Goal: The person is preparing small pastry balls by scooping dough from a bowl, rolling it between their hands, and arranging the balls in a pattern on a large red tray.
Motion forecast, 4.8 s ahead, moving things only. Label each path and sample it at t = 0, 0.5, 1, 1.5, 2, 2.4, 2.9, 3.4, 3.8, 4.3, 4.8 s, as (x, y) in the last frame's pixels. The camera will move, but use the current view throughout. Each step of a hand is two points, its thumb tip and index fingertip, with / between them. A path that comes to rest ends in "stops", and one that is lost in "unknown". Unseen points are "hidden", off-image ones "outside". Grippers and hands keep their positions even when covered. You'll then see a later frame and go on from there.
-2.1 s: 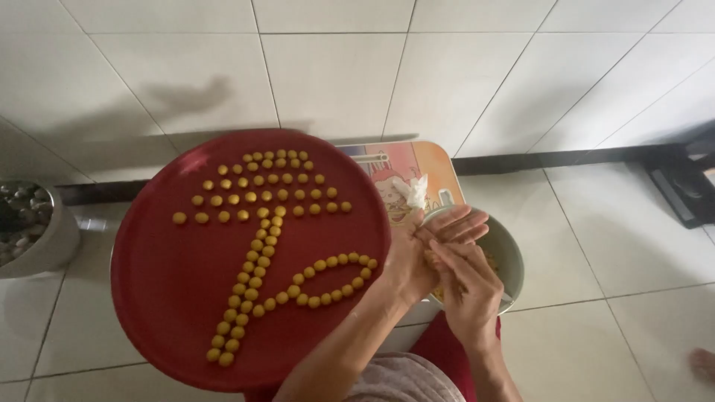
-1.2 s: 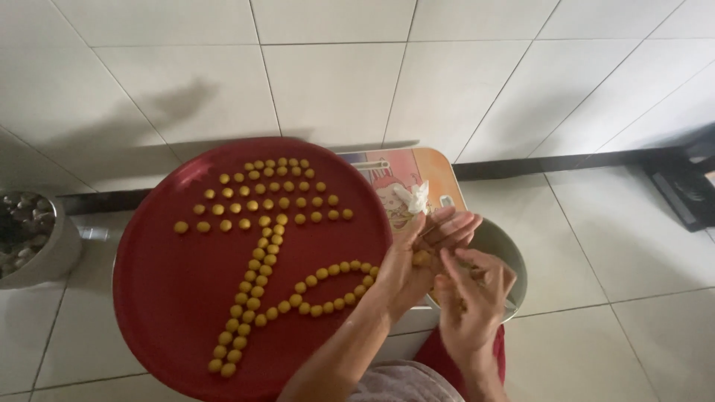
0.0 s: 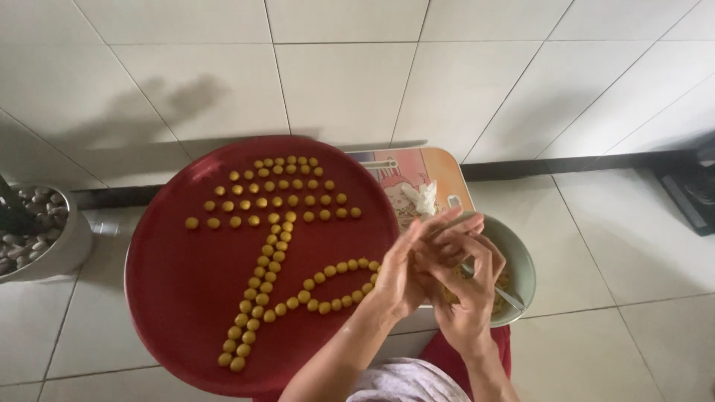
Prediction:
yellow dough ball: hidden hidden hidden hidden (434, 262) hidden hidden hidden hidden hidden (289, 264)
left hand: (420, 220)/(464, 212) (433, 221)/(458, 204) (437, 237)/(472, 223) (426, 225)/(451, 195) (400, 212)/(449, 196) (411, 239)/(433, 196) (378, 243)/(407, 208) (359, 229)/(400, 192) (348, 232)/(362, 180) (314, 230)/(365, 204) (251, 228)/(291, 200)
right hand: (417, 268)/(419, 256) (427, 274)/(429, 256) (460, 294)/(444, 198) (493, 212)/(459, 157) (518, 219)/(468, 160) (503, 240)/(466, 158) (467, 236)/(428, 187) (421, 231)/(388, 182) (416, 207)/(391, 168) (361, 231)/(336, 168) (265, 281)/(256, 263)

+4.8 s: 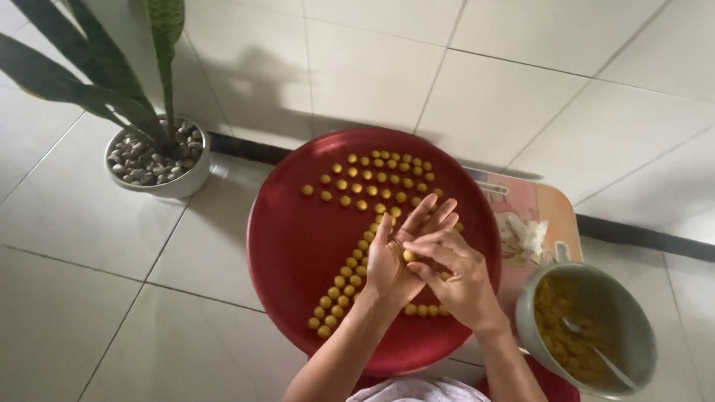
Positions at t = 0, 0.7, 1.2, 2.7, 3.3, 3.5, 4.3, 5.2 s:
yellow dough ball: (409, 256) (365, 148) (367, 151) stops
yellow dough ball: hidden hidden hidden hidden hidden hidden (566, 353) (576, 313)
metal spoon: (598, 352) hidden hidden (577, 327) (558, 324) (547, 326) (581, 365) (590, 321)
left hand: (386, 212)/(432, 197) (287, 201)/(315, 187) (288, 200)/(314, 184) (539, 306)/(540, 276) (541, 308)/(543, 278) (541, 308)/(544, 279) (545, 304)/(534, 278) (595, 284)/(625, 287)
right hand: (402, 266)/(401, 247) (362, 145)/(364, 142) (370, 146)/(366, 145) (594, 349)/(589, 340) (570, 339)/(566, 347) (567, 346)/(570, 361) (595, 379)/(582, 370) (607, 371)/(602, 348)

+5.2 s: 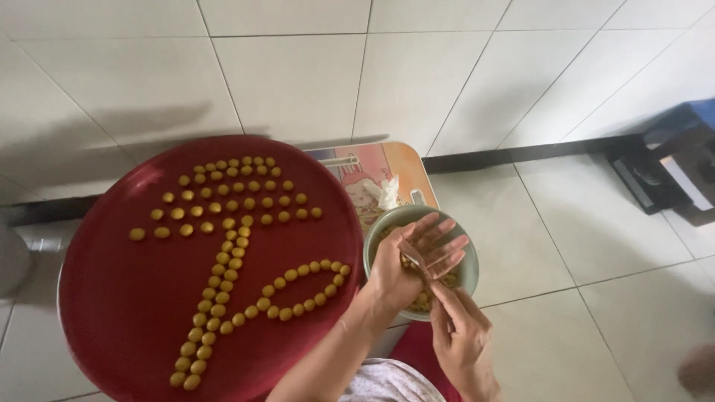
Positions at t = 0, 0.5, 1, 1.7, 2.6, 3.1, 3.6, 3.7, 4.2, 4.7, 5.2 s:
yellow dough ball: (406, 258) (393, 256) (378, 254) hidden hidden (376, 266) (375, 277) (372, 279) (387, 277) hidden hidden
metal spoon: (417, 260) (413, 273) (435, 272) hidden hidden hidden hidden hidden hidden (442, 288) (442, 288)
left hand: (414, 224)/(439, 217) (408, 215)/(423, 205) (384, 202)/(401, 189) (402, 221)/(434, 205) (365, 219)/(423, 215) (363, 217)/(409, 211) (368, 227)/(421, 230) (364, 228)/(420, 232) (353, 228)/(408, 220) (364, 229)/(416, 235) (380, 241)/(419, 218)
right hand: (440, 300)/(430, 282) (422, 312)/(415, 298) (454, 285)/(451, 282) (402, 272)/(400, 273) (391, 276)/(387, 264) (400, 280)/(394, 261) (383, 283)/(381, 268) (384, 287)/(376, 262) (386, 285)/(387, 270) (378, 289)/(376, 284) (408, 305)/(396, 213)

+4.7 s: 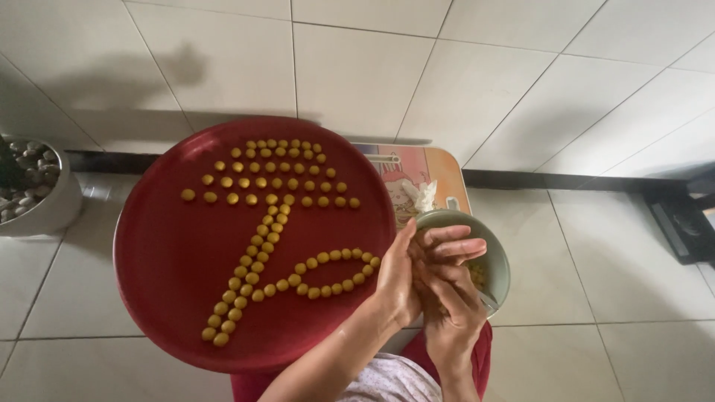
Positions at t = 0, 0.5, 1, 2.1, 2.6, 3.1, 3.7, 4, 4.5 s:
yellow dough ball: hidden hidden hidden hidden hidden hidden hidden (286, 255) (214, 242)
left hand: (413, 219)/(465, 232) (432, 230)/(467, 217) (433, 218)/(453, 191) (411, 227)/(443, 197) (375, 234)/(392, 184) (268, 224)/(291, 171) (224, 228)/(274, 185) (225, 213)/(278, 188) (165, 208)/(202, 180)
right hand: (419, 277)/(419, 272) (468, 287)/(458, 204) (503, 247)/(480, 177) (481, 266)/(457, 190) (444, 207)/(426, 164) (370, 215)/(363, 192) (267, 208)/(256, 146) (241, 208)/(221, 147) (189, 245)/(172, 232)

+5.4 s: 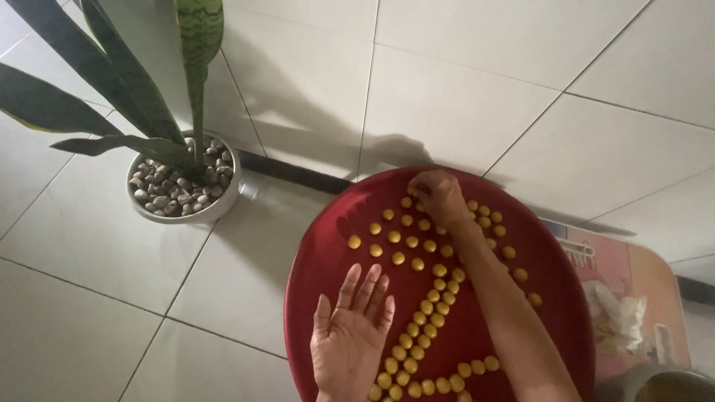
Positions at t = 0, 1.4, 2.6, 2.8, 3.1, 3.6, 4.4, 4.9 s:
right hand: (416, 191)/(411, 189) (425, 195)/(405, 196) (436, 205)/(425, 204) (439, 208)/(424, 206) (438, 207)/(422, 207) (430, 206)/(409, 206) (447, 219)/(425, 209) (435, 201)/(414, 204)

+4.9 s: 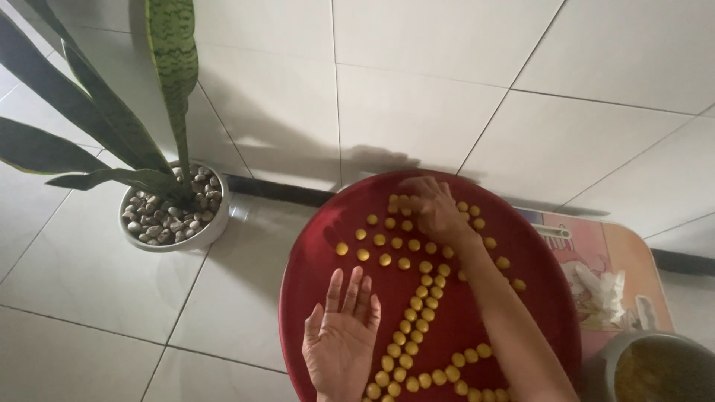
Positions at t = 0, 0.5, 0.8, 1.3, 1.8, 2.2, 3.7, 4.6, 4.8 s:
left hand: (318, 305)/(337, 273) (319, 305)/(337, 273) (320, 304)/(340, 272) (318, 303)/(337, 272) (359, 321)/(376, 282) outside/(575, 385) (447, 209)/(459, 201) (456, 219)/(475, 202) (467, 219)/(498, 209)
right hand: (413, 199)/(396, 205) (425, 212)/(399, 203) (421, 195)/(397, 195) (407, 196)/(392, 197) (498, 178)/(489, 176) (677, 384)/(674, 368) unknown

